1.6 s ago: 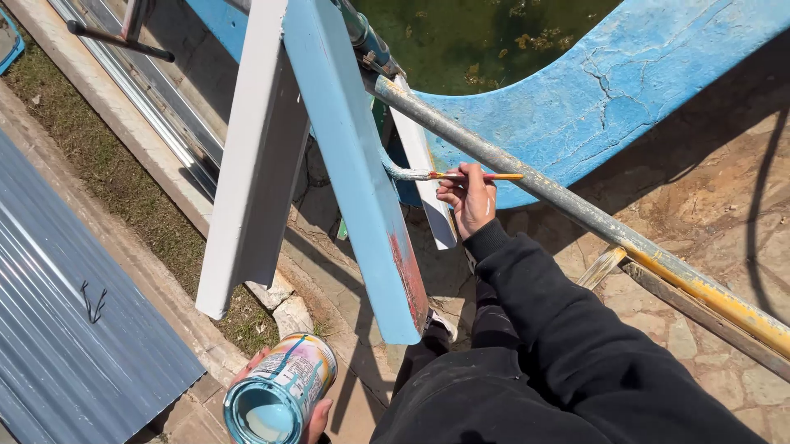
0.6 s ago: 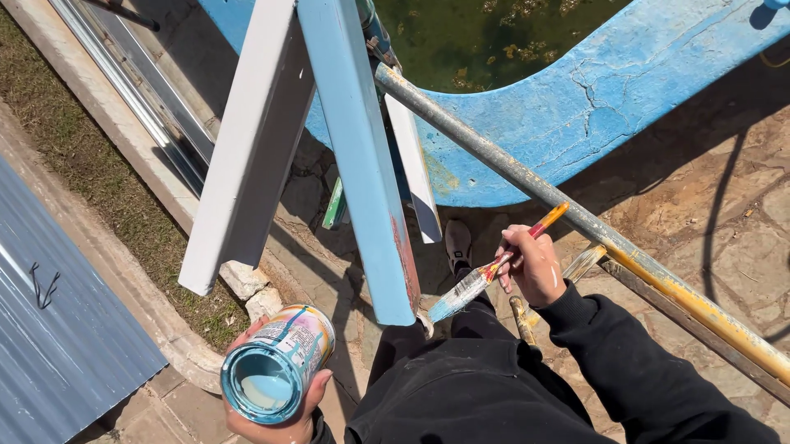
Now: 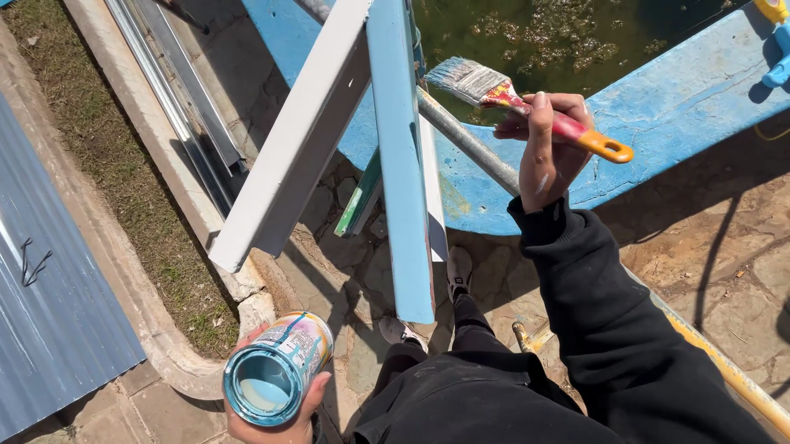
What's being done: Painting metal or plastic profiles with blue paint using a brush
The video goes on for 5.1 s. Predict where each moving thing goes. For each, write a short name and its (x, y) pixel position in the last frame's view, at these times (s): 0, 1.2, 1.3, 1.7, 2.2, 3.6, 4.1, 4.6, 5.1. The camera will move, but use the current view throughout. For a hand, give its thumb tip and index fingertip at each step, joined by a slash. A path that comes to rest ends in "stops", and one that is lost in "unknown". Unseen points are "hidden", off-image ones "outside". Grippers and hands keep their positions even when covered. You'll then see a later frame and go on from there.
open can of blue paint: (278, 368) (140, 332) (128, 317) (116, 276) (109, 285) (195, 349) (269, 387) outside outside
paintbrush with red and yellow handle: (525, 109) (387, 50) (391, 101) (410, 168) (384, 279) outside (514, 396) outside outside
left hand: (326, 373)/(247, 340) (178, 342)/(126, 308) (163, 328)/(115, 294) (143, 294)/(105, 247) (140, 300)/(99, 255) (224, 380)/(188, 313) (298, 412)/(252, 348) (387, 436)/(381, 429) outside
right hand: (541, 97)/(529, 110) (376, 37)/(398, 49) (385, 90)/(403, 103) (404, 147)/(422, 160) (381, 269)/(395, 267) outside/(436, 430) (578, 404)/(527, 413) outside outside

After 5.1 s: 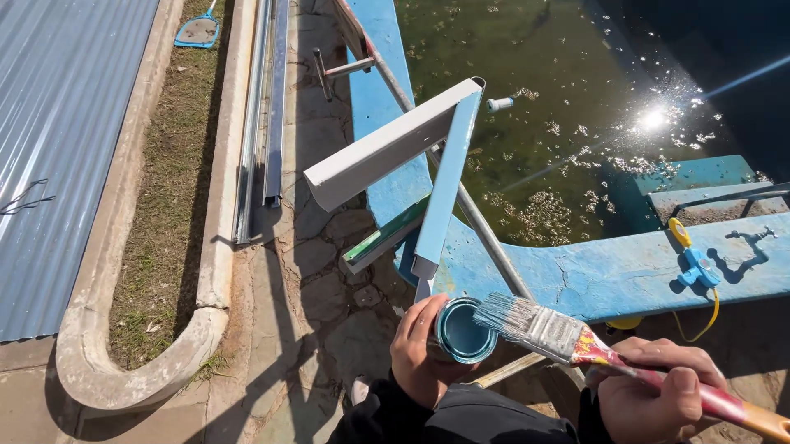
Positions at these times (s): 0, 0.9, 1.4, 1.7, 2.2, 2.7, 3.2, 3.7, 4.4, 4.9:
open can of blue paint: (463, 332) (486, 356) (498, 353) (504, 344) (502, 342) (485, 335) (455, 287) (406, 259) (362, 258) (379, 252)
paintbrush with red and yellow handle: (623, 366) (595, 412) (592, 388) (575, 376) (619, 354) (618, 344) (584, 310) (539, 250) (506, 284) (510, 263)
left hand: (481, 353)/(442, 297) (495, 368)/(469, 321) (486, 339)/(488, 316) (481, 328)/(491, 310) (520, 362)/(486, 307) (506, 355)/(471, 305) (483, 306)/(438, 261) (431, 278)/(386, 236) (386, 275)/(342, 242) (402, 268)/(362, 234)
right hand: (685, 371)/(648, 365) (601, 417)/(582, 407) (580, 377)/(575, 381) (559, 366)/(563, 369) (637, 342)/(617, 349) (654, 330)/(616, 343) (604, 305)/(589, 305) (558, 246)/(542, 249) (516, 272)/(507, 283) (516, 246)/(509, 259)

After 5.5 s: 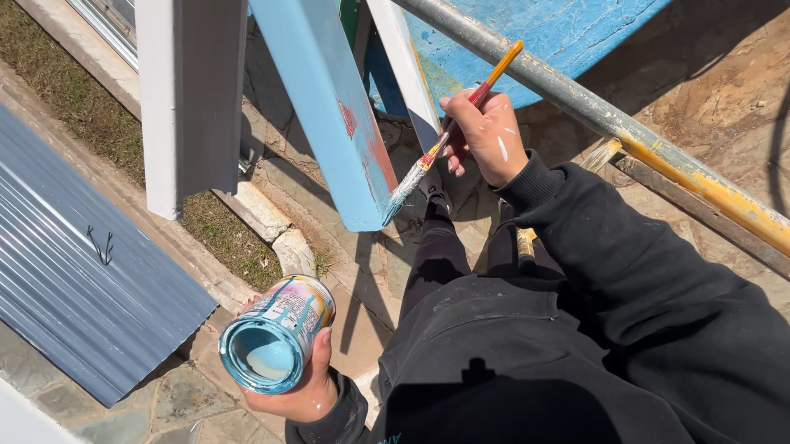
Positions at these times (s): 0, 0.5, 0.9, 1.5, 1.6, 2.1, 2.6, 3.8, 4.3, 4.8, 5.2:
open can of blue paint: (278, 334) (269, 346) (275, 351) (269, 348) (269, 351) (278, 356) (279, 362) (264, 397) (279, 399) (269, 401) (204, 374)
paintbrush with red and yellow handle: (447, 138) (434, 133) (452, 27) (439, 72) (433, 111) (426, 89) (425, 104) (440, 171) (464, 189) (498, 220) (319, 214)
left hand: (321, 333)/(237, 341) (315, 341)/(229, 351) (321, 343)/(241, 343) (316, 340)/(231, 345) (315, 341)/(233, 345) (323, 348)/(238, 354) (327, 354)/(240, 368) (307, 388)/(232, 388) (320, 385)/(245, 392) (307, 388)/(242, 394) (230, 361)/(180, 364)
right hand: (441, 96)/(453, 128) (420, 90)/(444, 124) outside/(449, 29) (470, 62)/(445, 80) (459, 98)/(441, 113) (451, 71)/(438, 93) (445, 88)/(439, 103) (466, 149)/(452, 170) (480, 159)/(467, 180) (516, 196)/(495, 221) (307, 210)/(325, 200)

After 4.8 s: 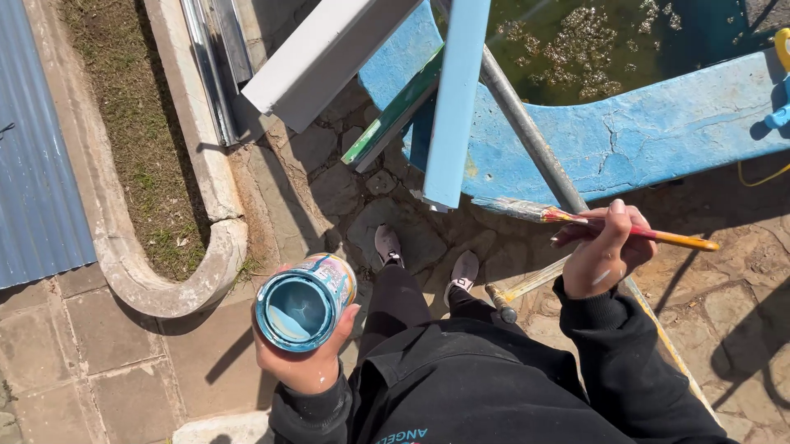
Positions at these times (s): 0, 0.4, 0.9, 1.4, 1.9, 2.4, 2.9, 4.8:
open can of blue paint: (305, 302) (225, 255) (169, 179) (152, 169) (139, 168) (125, 160) (120, 154) hidden
paintbrush with red and yellow handle: (586, 222) (503, 136) (436, 273) (432, 191) (405, 178) (406, 154) (403, 161) outside
left hand: (352, 304)/(278, 284) (268, 252)/(201, 235) (208, 185)/(149, 153) (188, 177)/(139, 146) (175, 175)/(126, 148) (164, 168)/(107, 139) (162, 162)/(98, 132) unknown
right hand: (616, 204)/(579, 224) (516, 122)/(511, 130) (441, 260)/(451, 258) (432, 177)/(445, 181) (401, 167)/(414, 164) (400, 157)/(409, 153) (397, 169)/(403, 160) outside

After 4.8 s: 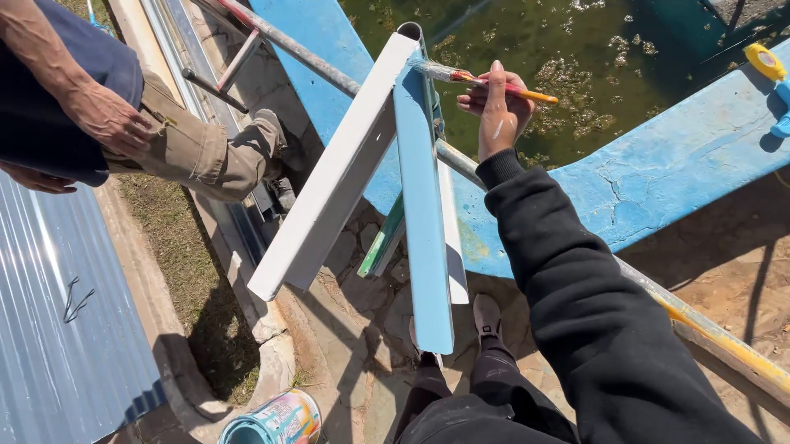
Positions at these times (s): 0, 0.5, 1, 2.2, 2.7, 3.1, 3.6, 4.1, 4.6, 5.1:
open can of blue paint: hidden hidden (273, 410) outside outside outside outside outside outside outside
paintbrush with red and yellow handle: (479, 81) (486, 83) (564, 328) (559, 425) outside outside outside outside outside outside
right hand: (497, 64)/(483, 82) (506, 69)/(488, 85) (590, 303)/(565, 323) (580, 418)/(551, 414) outside outside outside outside outside outside

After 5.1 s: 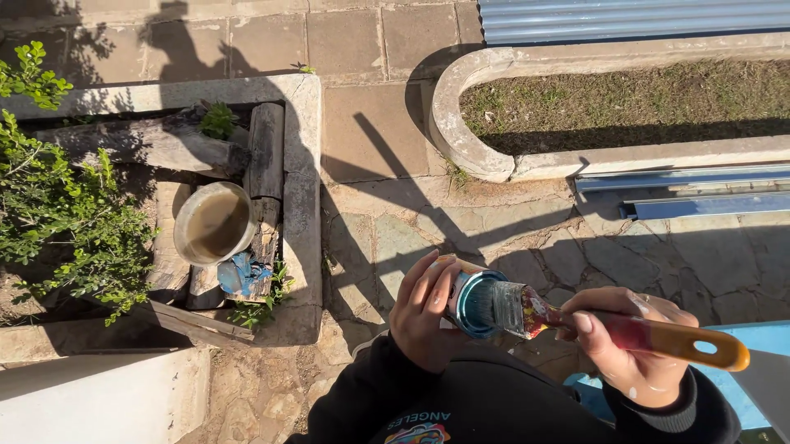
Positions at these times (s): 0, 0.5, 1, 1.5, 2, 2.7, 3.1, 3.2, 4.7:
open can of blue paint: (472, 300) (459, 297) (476, 311) (483, 343) (530, 412) outside outside outside outside
paintbrush with red and yellow handle: (586, 324) (607, 358) (559, 394) outside outside outside outside outside outside
left hand: (479, 310)/(457, 268) (462, 327)/(442, 261) (473, 339)/(476, 275) (479, 380)/(497, 308) outside/(557, 385) outside outside outside outside
right hand: (579, 312)/(572, 309) (639, 341)/(607, 352) (580, 389)/(555, 377) outside outside outside outside outside outside

